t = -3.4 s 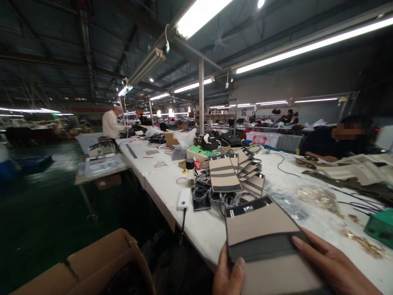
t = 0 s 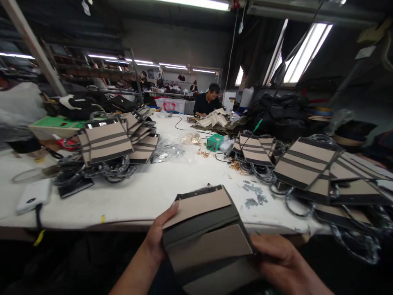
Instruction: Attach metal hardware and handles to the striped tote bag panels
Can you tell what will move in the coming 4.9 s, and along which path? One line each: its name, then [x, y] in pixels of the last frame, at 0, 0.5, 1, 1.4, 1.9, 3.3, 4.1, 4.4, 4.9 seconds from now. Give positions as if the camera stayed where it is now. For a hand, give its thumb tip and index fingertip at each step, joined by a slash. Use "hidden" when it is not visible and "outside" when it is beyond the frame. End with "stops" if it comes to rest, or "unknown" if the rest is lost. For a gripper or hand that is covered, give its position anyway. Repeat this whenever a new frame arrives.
beige and black striped tote bag panel with handles: [208, 242] [164, 248] [162, 259] [167, 251] [168, 247] [165, 239] [164, 245] stops
small rectangular metal backing plate: hidden hidden hidden hidden hidden hidden [241, 185] [225, 183] [194, 201]
left hand: [182, 204]/[196, 209] [151, 226]/[159, 216] [153, 235]/[161, 210] [186, 214]/[191, 203] [193, 211]/[193, 203] [195, 216]/[195, 205] stops
right hand: [254, 260]/[240, 261] [216, 249]/[214, 206] [201, 238]/[195, 247] [209, 247]/[199, 253] [214, 240]/[208, 252] [241, 187]/[242, 187] [243, 186]/[243, 188] [226, 183]/[227, 185] [195, 202]/[196, 200]

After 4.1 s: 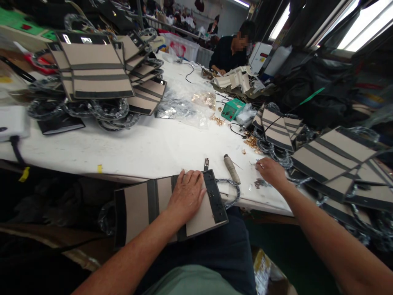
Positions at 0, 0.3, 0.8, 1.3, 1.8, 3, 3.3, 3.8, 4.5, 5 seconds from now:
beige and black striped tote bag panel with handles: [169, 209] [170, 209] [170, 208] [170, 209] [170, 208] [179, 203] stops
small rectangular metal backing plate: [256, 164] [244, 159] [207, 172] [204, 175] [207, 177] [210, 174] stops
left hand: [205, 189]/[204, 177] [204, 189]/[204, 176] [204, 189]/[204, 176] [204, 190]/[203, 176] [204, 189]/[205, 179] [206, 177]/[207, 175] stops
right hand: [258, 165]/[257, 167] [245, 160]/[245, 161] [209, 173]/[209, 171] [206, 176]/[206, 172] [218, 165]/[220, 164] [214, 176]/[211, 175] [214, 180]/[210, 175] [213, 181]/[210, 176] [214, 180]/[212, 176] [215, 176]/[211, 175]

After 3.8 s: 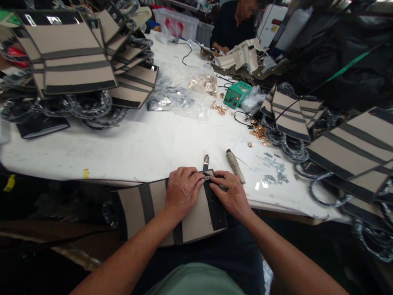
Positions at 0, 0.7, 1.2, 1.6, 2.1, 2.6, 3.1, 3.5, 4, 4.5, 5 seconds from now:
beige and black striped tote bag panel with handles: [170, 211] [171, 212] [170, 212] [171, 212] [173, 213] [175, 209] [174, 208] [172, 210] [173, 214] [188, 207] [183, 208]
small rectangular metal backing plate: [207, 178] [209, 179] [208, 179] [209, 178] [210, 178] [209, 176] [209, 177] [208, 179] [208, 180] [218, 180] [218, 180]
left hand: [202, 181]/[203, 177] [203, 182]/[205, 180] [203, 182]/[206, 180] [206, 181]/[207, 181] [205, 182]/[207, 178] [205, 181]/[204, 178] [204, 181]/[205, 178] [204, 183]/[206, 180] [202, 182]/[202, 172] [211, 179]/[201, 180] [210, 180]/[203, 180]
right hand: [212, 184]/[207, 178] [212, 183]/[209, 179] [214, 179]/[209, 178] [213, 177]/[211, 177] [215, 181]/[210, 179] [213, 183]/[209, 179] [214, 181]/[210, 178] [213, 180]/[209, 177] [215, 180]/[211, 179] [220, 179]/[217, 178] [262, 182]/[258, 175]

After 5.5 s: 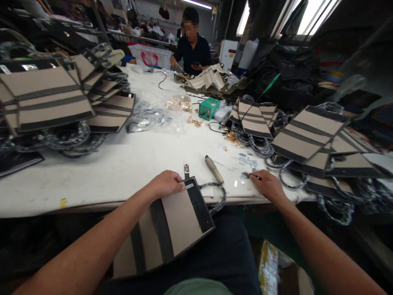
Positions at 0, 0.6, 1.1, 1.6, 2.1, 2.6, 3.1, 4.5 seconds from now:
square perforated metal backing plate: [246, 175] [223, 189] [197, 202] [197, 201] [195, 201] [192, 201] [195, 204] [195, 204]
hand tool with tape-wrapped handle: [214, 170] [214, 170] [214, 170] [214, 170] [214, 170] [214, 170] [213, 166] [205, 174]
left hand: [183, 188]/[181, 188] [180, 191]/[180, 190] [180, 191]/[180, 191] [179, 191]/[179, 191] [175, 192]/[176, 190] [179, 191]/[179, 190] stops
right hand: [252, 177]/[249, 176] [223, 189]/[223, 190] [195, 206]/[192, 201] [194, 205]/[193, 202] [193, 206]/[191, 204] [194, 207]/[191, 199] [207, 168]/[210, 158] [202, 162]/[202, 171]

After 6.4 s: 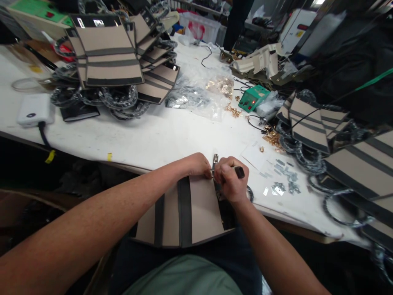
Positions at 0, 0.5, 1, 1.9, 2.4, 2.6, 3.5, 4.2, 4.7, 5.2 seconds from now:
square perforated metal backing plate: [219, 197] [219, 197] [219, 197] [219, 197] [219, 197] [220, 196] [226, 190] [221, 196] [224, 197] [228, 190]
hand tool with tape-wrapped handle: [230, 172] [209, 184] [229, 169] [243, 175] [251, 179] [251, 174] stops
right hand: [223, 166]/[225, 177] [193, 180]/[198, 186] [222, 162]/[225, 173] unknown

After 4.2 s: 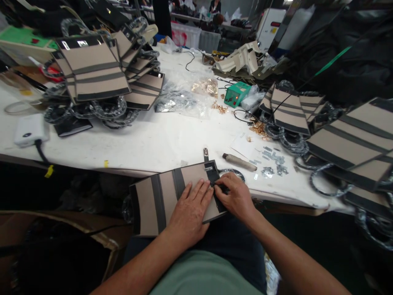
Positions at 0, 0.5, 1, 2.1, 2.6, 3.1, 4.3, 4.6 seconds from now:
square perforated metal backing plate: [214, 185] [216, 185] [219, 178] [212, 184] stops
right hand: [218, 186]/[216, 185] [218, 184]/[217, 187] [224, 185]/[216, 182] [216, 189]/[209, 189] [216, 189]/[212, 189] [217, 188]/[209, 177] [220, 187]/[217, 181] [219, 188]/[215, 182]

